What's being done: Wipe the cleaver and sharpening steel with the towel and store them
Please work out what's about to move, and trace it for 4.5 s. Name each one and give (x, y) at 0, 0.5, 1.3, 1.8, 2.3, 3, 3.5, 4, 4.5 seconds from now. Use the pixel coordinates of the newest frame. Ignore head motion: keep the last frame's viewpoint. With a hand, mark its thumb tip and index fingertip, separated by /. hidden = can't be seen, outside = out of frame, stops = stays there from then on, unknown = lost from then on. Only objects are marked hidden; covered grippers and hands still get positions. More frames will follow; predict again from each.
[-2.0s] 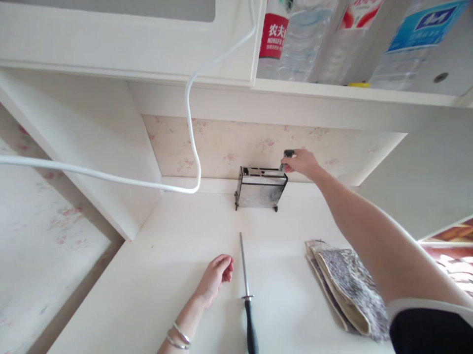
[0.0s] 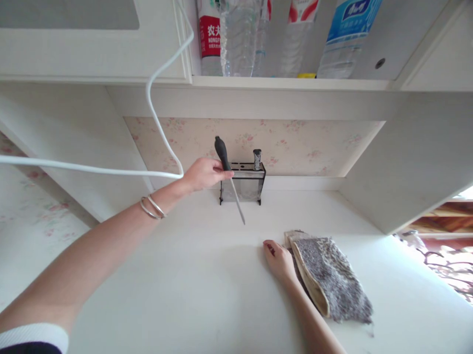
black-handled sharpening steel: (231, 177) (232, 127) (237, 131) (238, 133) (265, 147) (297, 165) stops
metal knife rack with black frame: (243, 185) (243, 185) (243, 185) (243, 185) (243, 185) (243, 185) (249, 186) (255, 187) (288, 190)
left hand: (234, 175)/(231, 175) (236, 127)/(232, 129) (241, 130)/(239, 132) (243, 133)/(239, 136) unknown

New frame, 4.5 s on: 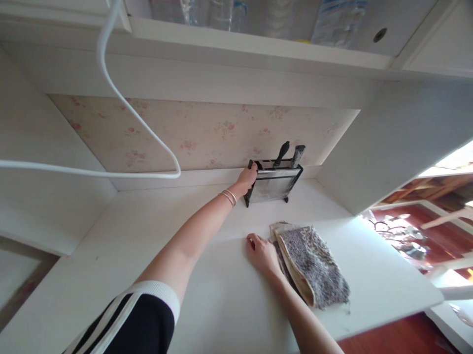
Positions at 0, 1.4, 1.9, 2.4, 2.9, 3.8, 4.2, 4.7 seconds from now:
left hand: (257, 163)/(257, 170) (200, 276)/(200, 252) (198, 276)/(198, 254) unknown
right hand: (250, 241)/(247, 241) (202, 284)/(210, 255) (202, 284)/(211, 255) unknown

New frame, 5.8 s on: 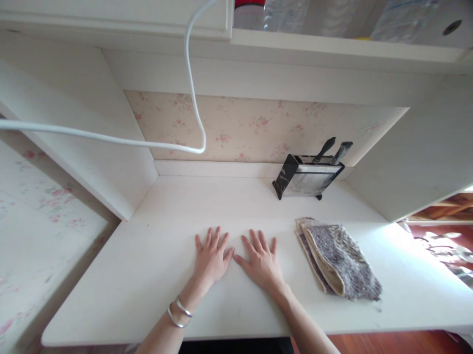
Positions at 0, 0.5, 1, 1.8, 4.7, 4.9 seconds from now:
metal knife rack with black frame: (308, 177) (308, 177) (308, 177) (308, 177) (247, 174) (246, 174)

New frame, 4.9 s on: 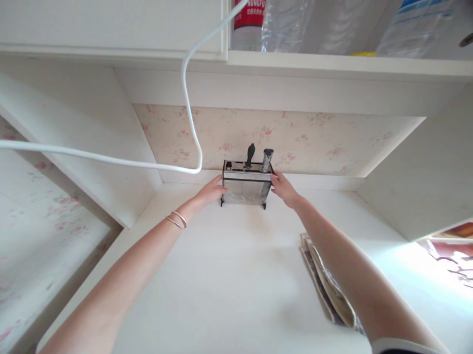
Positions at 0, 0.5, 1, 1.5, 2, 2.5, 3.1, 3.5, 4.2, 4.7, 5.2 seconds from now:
steel cleaver with dark handle: (267, 161) (267, 161) (267, 161) (267, 161) (267, 161) (265, 161) (269, 153) (224, 186) (144, 245) (134, 253) (136, 255)
folded grey patterned towel: (327, 285) (327, 285) (335, 277) (260, 263) (225, 286) (231, 280) stops

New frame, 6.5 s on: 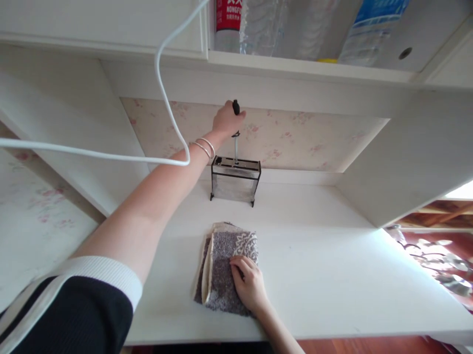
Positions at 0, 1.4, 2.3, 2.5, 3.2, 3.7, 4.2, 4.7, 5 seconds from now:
black-handled sharpening steel: (236, 133) (150, 255) (136, 269) stops
metal knife rack with black frame: (235, 182) (235, 182) (235, 182) (235, 182) (213, 180) (172, 178) (167, 177) (173, 177) (173, 177)
folded grey patterned towel: (225, 268) (216, 262) (184, 264) (184, 264) (184, 264) (184, 264) (184, 264) (177, 251) (171, 248)
left hand: (243, 116)/(236, 113) (148, 280)/(151, 278) (131, 285)/(136, 277) (132, 282)/(137, 275) (182, 168)/(186, 164) (136, 169)/(145, 166) (139, 173)/(140, 166) (144, 189)/(144, 183) (192, 247)/(196, 248)
right hand: (236, 266)/(229, 267) (209, 273)/(204, 262) (215, 217)/(215, 216) (254, 183)/(256, 182) (232, 168)/(229, 170) (192, 163)/(192, 165) (177, 202)/(179, 198) (166, 265)/(169, 249) (186, 264)/(181, 252)

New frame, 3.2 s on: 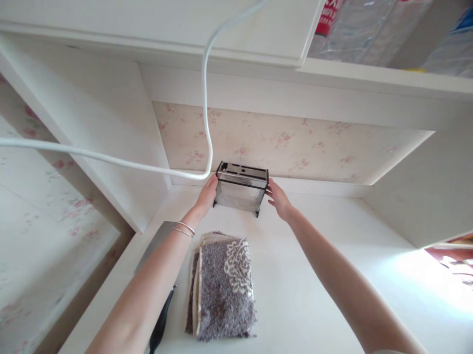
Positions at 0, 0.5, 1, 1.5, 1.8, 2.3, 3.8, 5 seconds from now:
metal knife rack with black frame: (241, 189) (199, 185) (195, 184) (200, 185) stops
folded grey patterned towel: (222, 286) (222, 286) (222, 286) (214, 271) (208, 267) (213, 270) stops
left hand: (217, 177)/(218, 172) (170, 177)/(176, 173) (172, 181)/(170, 173) (179, 200)/(176, 193) (242, 272)/(242, 272) (274, 263)/(275, 263) (265, 255)/(269, 262) (265, 255)/(269, 261)
right hand: (270, 178)/(263, 180) (226, 172)/(221, 173) (216, 216)/(214, 210) (207, 289)/(206, 268) (229, 289)/(222, 274) (264, 283)/(262, 284) (264, 265)/(261, 271) (264, 265)/(262, 270)

